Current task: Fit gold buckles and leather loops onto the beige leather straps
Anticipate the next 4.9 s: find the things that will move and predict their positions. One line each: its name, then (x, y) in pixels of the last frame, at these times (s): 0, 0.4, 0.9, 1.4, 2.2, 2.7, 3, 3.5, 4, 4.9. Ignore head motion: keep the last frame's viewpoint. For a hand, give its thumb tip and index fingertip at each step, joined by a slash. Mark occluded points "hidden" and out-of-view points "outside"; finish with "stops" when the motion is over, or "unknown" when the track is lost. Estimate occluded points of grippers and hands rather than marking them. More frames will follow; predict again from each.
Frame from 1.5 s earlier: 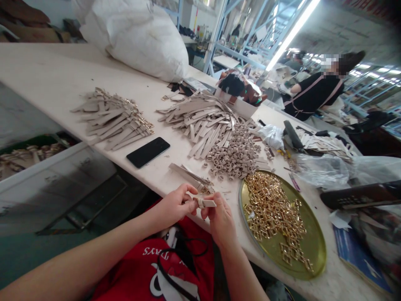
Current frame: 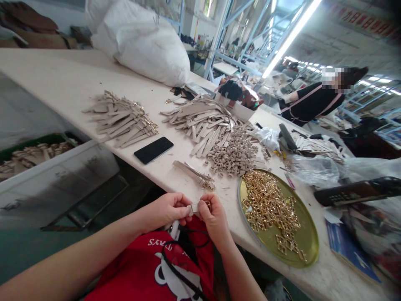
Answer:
beige leather strap with gold buckle: (194, 208) (194, 214) (194, 210) (192, 211) (190, 204) (194, 187) (194, 180) (184, 177) stops
beige leather strap: hidden hidden hidden hidden hidden hidden hidden (211, 145) (179, 145) (181, 215)
left hand: (196, 210)/(192, 211) (197, 214)/(193, 214) (194, 211)/(198, 209) (195, 215)/(190, 221) (192, 210)/(186, 214) (196, 191)/(190, 195) (195, 184)/(191, 184) (208, 150)/(204, 149) (191, 133)/(188, 133) (198, 196)/(201, 194)
right hand: (201, 202)/(201, 203) (199, 213)/(198, 214) (199, 211)/(198, 212) (199, 212)/(199, 212) (197, 202)/(194, 203) (199, 189)/(196, 187) (200, 183)/(199, 182) (209, 180)/(207, 179) (225, 179)/(223, 177) (224, 181)/(222, 179)

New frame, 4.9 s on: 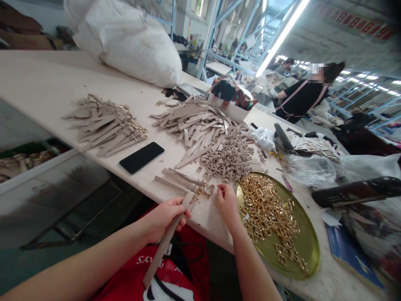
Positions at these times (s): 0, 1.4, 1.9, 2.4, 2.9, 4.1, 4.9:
beige leather strap: (169, 234) (188, 206) (191, 209) (194, 207) (190, 211) (194, 212) (180, 214)
small beige leather loop: (219, 188) (193, 202) (199, 206) (202, 203) (194, 209) hidden hidden
gold buckle: hidden hidden hidden hidden hidden (247, 211) (196, 215)
left hand: (188, 210)/(192, 207) (189, 210)/(189, 219) (190, 211)/(191, 218) (195, 208)/(195, 217) (197, 213)/(194, 224) (200, 211)/(196, 218) (197, 212)/(193, 215)
right hand: (219, 189)/(217, 186) (198, 210)/(192, 200) (204, 205)/(204, 201) (204, 206)/(203, 204) (199, 212)/(198, 208) (247, 211)/(248, 215) (193, 218)/(199, 205)

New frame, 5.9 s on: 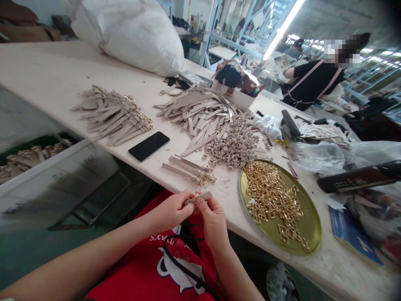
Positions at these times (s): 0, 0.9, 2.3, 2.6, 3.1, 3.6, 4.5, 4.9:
beige leather strap: (191, 203) (198, 200) (200, 185) (195, 182) (192, 198) (195, 190) (196, 196) (192, 209)
gold buckle: (194, 199) (198, 198) (195, 184) (192, 182) (192, 185) (191, 189) (208, 194) (205, 207)
small beige leather loop: hidden hidden (231, 166) (216, 176) (201, 196) (198, 190) (202, 193) (198, 207)
left hand: (196, 204)/(197, 207) (203, 201)/(196, 207) (204, 185)/(205, 188) (197, 181)/(197, 187) (191, 201)/(187, 209) (193, 193)/(195, 188) (197, 203)/(198, 197) (193, 213)/(194, 208)
right hand: (198, 199)/(196, 196) (204, 199)/(204, 202) (231, 168)/(229, 167) (217, 173)/(215, 174) (202, 197)/(200, 197) (208, 188)/(200, 193) (202, 195)/(205, 190) (198, 208)/(197, 207)

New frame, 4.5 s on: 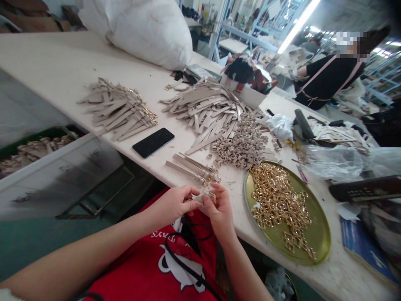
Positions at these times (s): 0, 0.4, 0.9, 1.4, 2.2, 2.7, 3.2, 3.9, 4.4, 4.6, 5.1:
beige leather strap: (199, 198) (194, 211) (195, 217) (196, 209) (191, 167) stops
beige leather strap: hidden hidden hidden (205, 142) (210, 137) (208, 144) (162, 220) (184, 197) (198, 187) (200, 195) (200, 208)
gold buckle: (212, 196) (208, 210) (208, 213) (210, 209) hidden hidden hidden hidden hidden hidden hidden
small beige leather loop: (206, 196) (200, 210) (202, 215) (204, 209) hidden hidden hidden hidden hidden hidden hidden
small beige leather loop: hidden hidden hidden hidden hidden hidden (221, 169) (219, 174) (206, 185) (206, 190) (207, 202)
left hand: (200, 206)/(201, 199) (195, 216)/(197, 210) (197, 222)/(200, 216) (201, 211)/(192, 220) (198, 150)/(195, 147) (198, 149)/(194, 150) (197, 188)/(197, 189) (203, 186)/(208, 185) (201, 189)/(194, 199) (200, 193)/(194, 204) (199, 204)/(194, 214)
right hand: (205, 197)/(209, 192) (201, 210)/(200, 210) (200, 215)/(200, 217) (203, 208)/(201, 206) (209, 170)/(208, 166) (220, 169)/(226, 159) (219, 171)/(216, 173) (223, 169)/(222, 171) (207, 186)/(207, 183) (209, 192)/(206, 189) (212, 202)/(207, 199)

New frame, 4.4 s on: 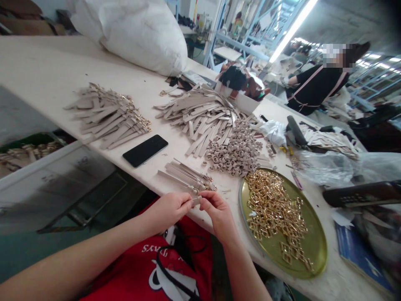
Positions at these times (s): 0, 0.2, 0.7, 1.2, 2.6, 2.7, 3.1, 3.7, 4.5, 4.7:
beige leather strap: (190, 203) (192, 213) (191, 230) (187, 225) (190, 232) (181, 239) (157, 279) (180, 245) (188, 238) (190, 240)
small beige leather loop: (199, 198) (199, 204) (200, 218) (192, 218) hidden hidden hidden hidden hidden hidden
gold buckle: hidden hidden hidden hidden (216, 214) (207, 218) (204, 225) (199, 236) (202, 216) (202, 218)
left hand: (194, 203)/(187, 214) (193, 208)/(187, 220) (192, 221)/(187, 232) (191, 219)/(184, 232) (214, 214)/(204, 220) (211, 216)/(200, 222) (197, 244)/(188, 245) (202, 230)/(195, 235) (206, 215)/(195, 223) unknown
right hand: (201, 200)/(200, 196) (202, 206)/(200, 202) (205, 218)/(201, 214) (198, 219)/(194, 216) (223, 216)/(219, 217) (210, 224)/(206, 223) (194, 243)/(189, 243) (203, 240)/(193, 229) (203, 227)/(200, 227) (202, 227)/(203, 229)

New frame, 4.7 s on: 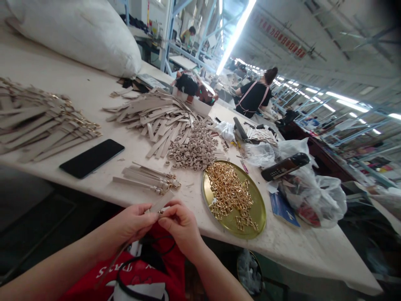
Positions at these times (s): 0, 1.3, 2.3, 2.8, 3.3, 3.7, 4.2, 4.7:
beige leather strap: (139, 230) (144, 214) (147, 224) (140, 232) (146, 225) (151, 218) (150, 221) (156, 215)
gold buckle: (160, 212) (146, 210) (151, 216) (141, 227) hidden hidden hidden hidden
heap of gold buckles: (229, 192) (229, 192) (229, 192) (229, 192) (229, 192) (228, 191) (222, 184) (218, 188)
right hand: (160, 221)/(161, 222) (152, 213)/(153, 210) (164, 223)/(160, 225) (214, 212)/(211, 210) (209, 192)/(207, 188) (247, 197)/(246, 196) (223, 180)/(226, 177) (239, 174)/(238, 175)

